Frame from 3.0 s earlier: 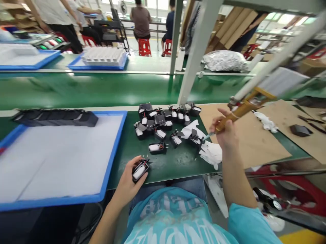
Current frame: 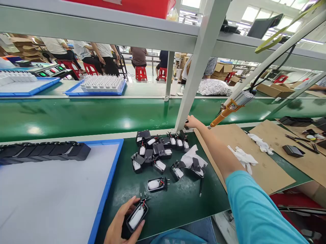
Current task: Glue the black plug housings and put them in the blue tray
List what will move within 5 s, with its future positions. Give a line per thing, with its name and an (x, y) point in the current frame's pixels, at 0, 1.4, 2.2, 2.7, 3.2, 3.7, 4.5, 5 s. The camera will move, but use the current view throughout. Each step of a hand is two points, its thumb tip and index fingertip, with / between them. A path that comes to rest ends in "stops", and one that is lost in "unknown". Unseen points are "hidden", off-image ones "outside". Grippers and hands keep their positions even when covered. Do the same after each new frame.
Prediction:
gold glue dispenser with blue nozzle: (228, 110) (246, 158) hidden hidden hidden hidden hidden hidden
black plug housing: (137, 216) (138, 215) (158, 215) (157, 216) (163, 211) (164, 211) (151, 206) (150, 213)
left hand: (140, 218)/(134, 198) (143, 224)/(144, 201) (163, 220)/(160, 204) (163, 220)/(160, 203) (168, 212)/(164, 197) (169, 213)/(165, 198) (158, 209)/(161, 197) (149, 217)/(159, 191)

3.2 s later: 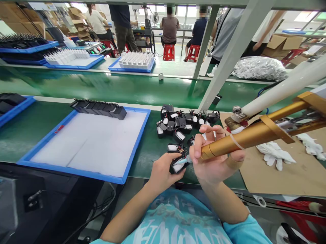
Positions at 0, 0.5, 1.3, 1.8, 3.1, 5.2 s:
gold glue dispenser with blue nozzle: (252, 136) (251, 137) (269, 138) (273, 139) (271, 141) hidden
black plug housing: (178, 165) (179, 165) (171, 159) (173, 163) (170, 160) hidden
black plug housing: (216, 100) (216, 100) (216, 100) (216, 100) (216, 100) (147, 103)
left hand: (182, 168)/(180, 156) (183, 168)/(181, 157) (174, 163)/(177, 157) (166, 167)/(176, 152) (161, 149)/(167, 147) (151, 119)/(149, 104)
right hand: (247, 153)/(217, 130) (258, 158)/(217, 130) (275, 156)/(236, 137) (278, 156)/(242, 133) (269, 156)/(247, 138) unknown

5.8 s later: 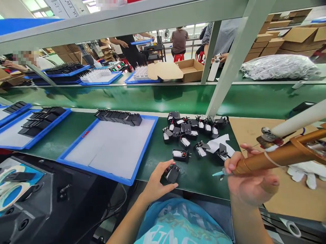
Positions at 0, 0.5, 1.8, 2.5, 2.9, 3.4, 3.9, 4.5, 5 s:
gold glue dispenser with blue nozzle: (283, 155) (261, 147) (247, 142) (246, 145) (256, 148) (260, 147) (261, 150) stops
black plug housing: (172, 174) (173, 173) (180, 171) (175, 172) (168, 170) (172, 173) (173, 169) (174, 171) (172, 172)
left hand: (174, 182)/(172, 161) (177, 178)/(172, 166) (185, 174)/(181, 165) (180, 175)/(178, 166) (172, 173)/(174, 160) (176, 175)/(179, 169) (178, 177)/(178, 167) (180, 179)/(180, 167) (178, 177)/(179, 164)
right hand: (280, 178)/(252, 152) (251, 161)/(228, 140) (238, 160)/(215, 137) (252, 164)/(216, 138) (259, 164)/(227, 140) (259, 164)/(231, 144) (259, 165)/(234, 143) (263, 167)/(234, 145) (263, 166)/(235, 145)

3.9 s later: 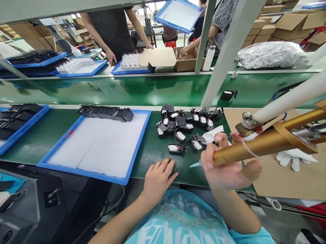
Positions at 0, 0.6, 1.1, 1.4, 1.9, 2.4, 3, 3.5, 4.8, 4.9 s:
gold glue dispenser with blue nozzle: (262, 144) (263, 144) (264, 143) (267, 142) (266, 146) (268, 144) (265, 141) (269, 140) (265, 144) (262, 145)
black plug housing: (168, 165) (169, 167) (168, 168) (172, 167) (165, 167) (162, 168) (158, 168) (133, 114) stops
black plug housing: (228, 96) (228, 96) (228, 96) (228, 96) (228, 96) (228, 96) (228, 96) (228, 96) (152, 168) (158, 174)
left hand: (174, 172)/(174, 162) (176, 173)/(176, 161) (174, 172)/(175, 159) (174, 174)/(178, 166) (161, 157)/(166, 155) (157, 153)/(166, 153) (153, 156)/(160, 154) (139, 114)/(138, 112) (152, 166)/(157, 153) (159, 173)/(163, 161)
right hand: (260, 159)/(232, 137) (263, 162)/(233, 139) (262, 160)/(234, 139) (265, 159)/(233, 139) (266, 160)/(235, 143) (271, 158)/(246, 137) (268, 157)/(245, 136) (270, 157)/(244, 136) (269, 163)/(240, 141) (269, 164)/(240, 142)

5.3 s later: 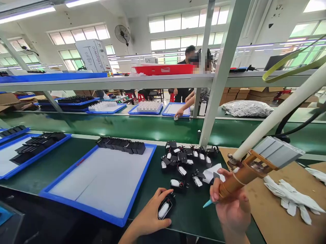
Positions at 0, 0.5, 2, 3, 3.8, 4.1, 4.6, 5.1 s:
gold glue dispenser with blue nozzle: (242, 176) (234, 173) (220, 163) (225, 166) (235, 169) (236, 168) (237, 168) (241, 170)
black plug housing: (165, 207) (162, 210) (175, 202) (168, 204) (171, 199) (169, 203) (171, 208) (168, 203)
left hand: (167, 225)/(173, 192) (167, 216)/(167, 204) (180, 208)/(177, 193) (171, 211)/(169, 200) (170, 203)/(179, 193) (172, 206)/(176, 189) (175, 209)/(173, 195) (165, 184)/(174, 186)
right hand: (246, 192)/(227, 176) (230, 184)/(218, 168) (214, 176)/(197, 164) (232, 178)/(206, 163) (238, 179)/(216, 168) (241, 180)/(218, 169) (241, 179)/(220, 166) (245, 182)/(226, 167)

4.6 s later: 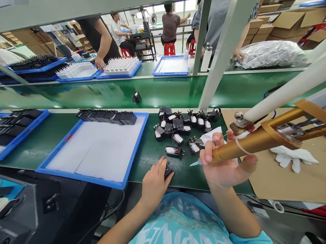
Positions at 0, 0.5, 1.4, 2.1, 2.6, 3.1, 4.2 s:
gold glue dispenser with blue nozzle: (255, 140) (259, 142) (257, 142) (244, 151) hidden hidden (254, 145)
black plug housing: (167, 170) (164, 168) (135, 119) stops
black plug housing: (137, 98) (137, 98) (137, 98) (137, 98) (117, 81) (78, 48) (160, 170)
left hand: (171, 171)/(169, 160) (158, 156)/(168, 154) (145, 138)/(141, 131) (123, 103)/(114, 97) unknown
right hand: (258, 154)/(227, 138) (262, 158)/(235, 137) (261, 159)/(230, 142) (260, 159)/(233, 144) unknown

